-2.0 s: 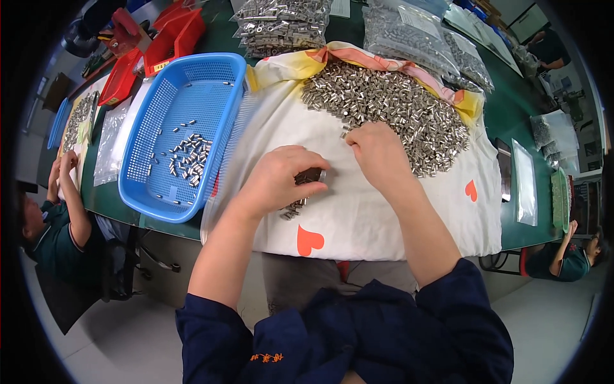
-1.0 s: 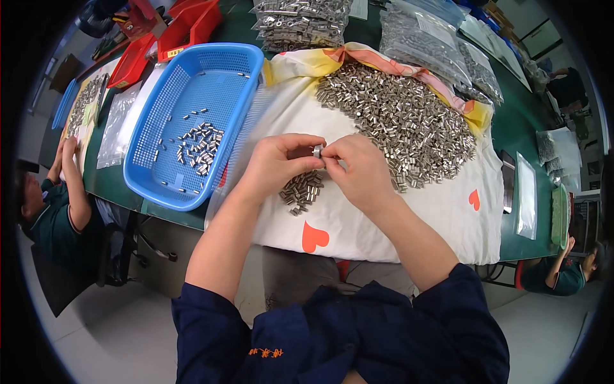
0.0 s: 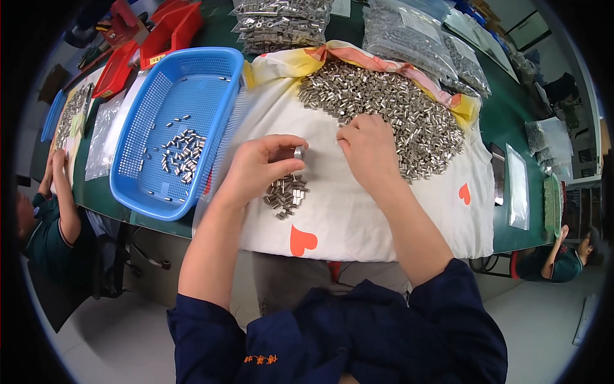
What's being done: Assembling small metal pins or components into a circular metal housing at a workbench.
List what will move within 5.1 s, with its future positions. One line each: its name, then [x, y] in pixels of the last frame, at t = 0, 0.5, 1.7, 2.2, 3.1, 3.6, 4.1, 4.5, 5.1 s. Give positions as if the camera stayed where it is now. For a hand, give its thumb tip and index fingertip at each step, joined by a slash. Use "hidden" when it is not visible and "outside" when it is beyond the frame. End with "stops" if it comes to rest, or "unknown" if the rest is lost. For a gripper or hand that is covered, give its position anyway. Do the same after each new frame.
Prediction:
round metal ring gauge: [299, 153] [302, 152] [305, 156] [303, 154] [305, 168] [302, 157] [300, 151] [302, 157] [302, 158]
left hand: [295, 167]/[301, 145] [302, 164]/[303, 143] [305, 169]/[308, 149] [304, 166]/[306, 144] [304, 183]/[307, 161] [303, 173]/[305, 152] [301, 164]/[302, 143] [302, 169]/[304, 148] [304, 170]/[307, 150]
right hand: [345, 140]/[344, 138] [313, 159]/[314, 154] [342, 142]/[344, 140] [314, 160]/[315, 155] [345, 134]/[346, 133] [333, 138]/[334, 136] [309, 157]/[311, 150] [327, 145]/[329, 137] [342, 144]/[343, 143]

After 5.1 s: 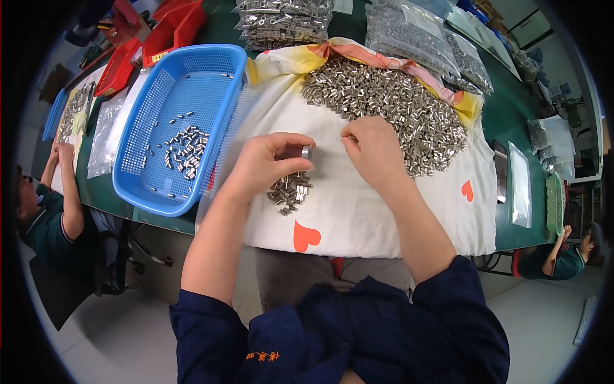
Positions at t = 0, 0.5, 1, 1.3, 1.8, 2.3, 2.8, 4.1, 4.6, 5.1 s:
round metal ring gauge: [306, 153] [305, 148] [314, 164] [318, 165] [317, 163] [306, 148] [309, 152] [308, 149] [310, 158] [312, 156]
left hand: [308, 165]/[311, 145] [306, 159]/[307, 140] [311, 178]/[314, 157] [316, 180]/[320, 157] [314, 178]/[318, 158] [305, 161]/[309, 138] [310, 163]/[310, 143] [306, 163]/[308, 140] [313, 170]/[314, 149] [308, 170]/[314, 150]
right hand: [346, 139]/[347, 138] [316, 153]/[315, 148] [343, 126]/[341, 119] [341, 116]/[341, 113] [333, 109]/[333, 106] [319, 157]/[321, 151] [320, 158]/[319, 151] [318, 156]/[316, 148] [355, 123]/[357, 119] [355, 130]/[354, 127]

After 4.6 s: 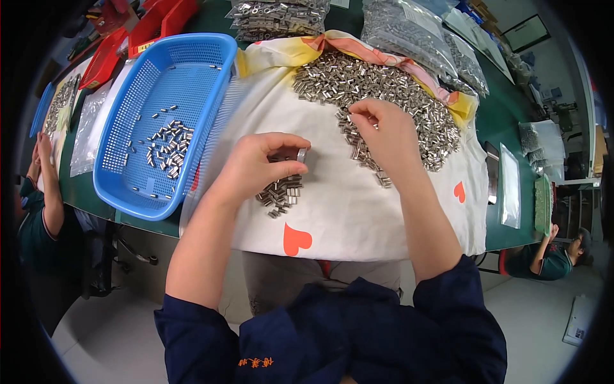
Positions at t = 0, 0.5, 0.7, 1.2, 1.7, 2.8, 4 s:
round metal ring gauge: [301, 156] [303, 154] [300, 151] [299, 146] [295, 146] [301, 149] [292, 144]
left hand: [304, 169]/[306, 147] [299, 169]/[305, 148] [297, 165]/[304, 143] [298, 159]/[301, 137] [297, 158]/[299, 136] [298, 164]/[304, 141] [293, 158]/[297, 135]
right hand: [350, 120]/[351, 116] [348, 127]/[348, 124] [346, 122]/[343, 120] [311, 153]/[311, 147] [311, 152]/[311, 146] [343, 127]/[343, 126] [308, 153]/[310, 148]

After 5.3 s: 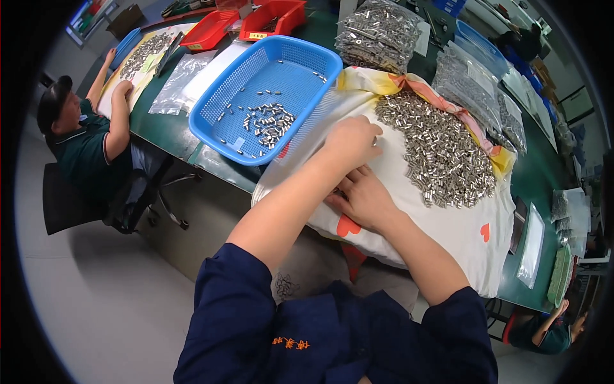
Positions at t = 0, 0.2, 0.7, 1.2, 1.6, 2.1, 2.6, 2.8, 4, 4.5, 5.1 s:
handful of small metal pins: [345, 190] [344, 191] [356, 199] [363, 206] [372, 220] [373, 223] [355, 243] [352, 247] [268, 124] stops
handful of small metal pins: [340, 188] [340, 188] [340, 188] [340, 188] [340, 188] [340, 188] [340, 188] [340, 188] [340, 188] [342, 195] [345, 203]
left hand: [372, 145]/[373, 134] [336, 166]/[338, 154] [316, 223]/[325, 221] [345, 223]/[359, 220] [347, 224]/[363, 221] [357, 222]/[382, 232] [357, 223]/[374, 228] [358, 231]/[374, 238] [270, 103]/[263, 106] [280, 181]/[292, 167] [330, 223]/[349, 231]
right hand: [331, 197]/[331, 171] [338, 199]/[334, 174] [350, 204]/[355, 174] [362, 212]/[363, 200] [364, 216]/[365, 209] [363, 222]/[366, 205] [359, 245]/[358, 234] [349, 266]/[346, 255] [399, 242]/[397, 234] [329, 193]/[326, 181] [339, 200]/[341, 181]

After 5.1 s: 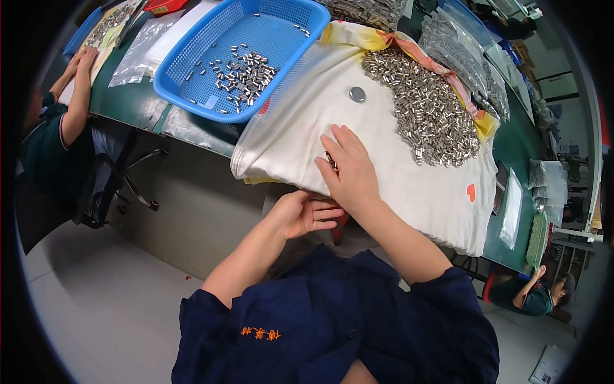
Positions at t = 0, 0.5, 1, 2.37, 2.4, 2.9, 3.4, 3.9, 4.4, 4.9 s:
handful of small metal pins: [332, 162] [328, 193] [324, 209] [250, 66] [250, 66] hidden hidden hidden hidden hidden
large pile of metal pins: [424, 106] [424, 106] [424, 106] [424, 106] [426, 108] [404, 113] [406, 113] [417, 111] [408, 121] [413, 110]
left hand: [312, 185]/[332, 193] [323, 177]/[347, 183] [325, 183]/[346, 189] [250, 51]/[251, 39] [264, 50]/[268, 36] [377, 73]/[360, 51] [412, 96]/[402, 69] [400, 150]/[415, 107] [413, 87]/[424, 55] [374, 194]/[383, 186]
right hand: [325, 158]/[326, 139] [327, 185]/[325, 174] [341, 206]/[339, 188] [403, 161]/[398, 148] [398, 160]/[392, 146] [428, 116]/[429, 98] [430, 113]/[444, 100] [414, 161]/[413, 132] [423, 95]/[427, 78] [399, 128]/[400, 121]

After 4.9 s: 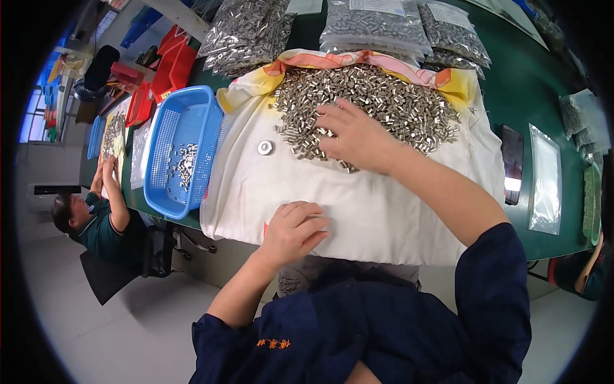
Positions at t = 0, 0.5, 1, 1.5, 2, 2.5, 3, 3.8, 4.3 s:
round metal ring gauge: [266, 148] [266, 148] [277, 151] [254, 162] [264, 152] [284, 165] [289, 166] [291, 174] [294, 172]
small metal pin: hidden hidden hidden hidden hidden [302, 158] [299, 166] [300, 191] [300, 207]
left hand: [319, 230]/[321, 222] [274, 169]/[274, 158] [275, 157]/[276, 143] [247, 166]/[254, 151] [255, 156]/[264, 139] [284, 173]/[287, 151] [290, 177]/[292, 154] [292, 182]/[292, 162] [295, 184]/[297, 164]
right hand: [333, 151]/[330, 144] [321, 112]/[318, 108] [302, 147]/[300, 143] [293, 146]/[291, 143] [306, 139]/[304, 139] [299, 159]/[296, 153] [296, 167]/[296, 163] [314, 146]/[311, 140] [315, 147]/[313, 143]

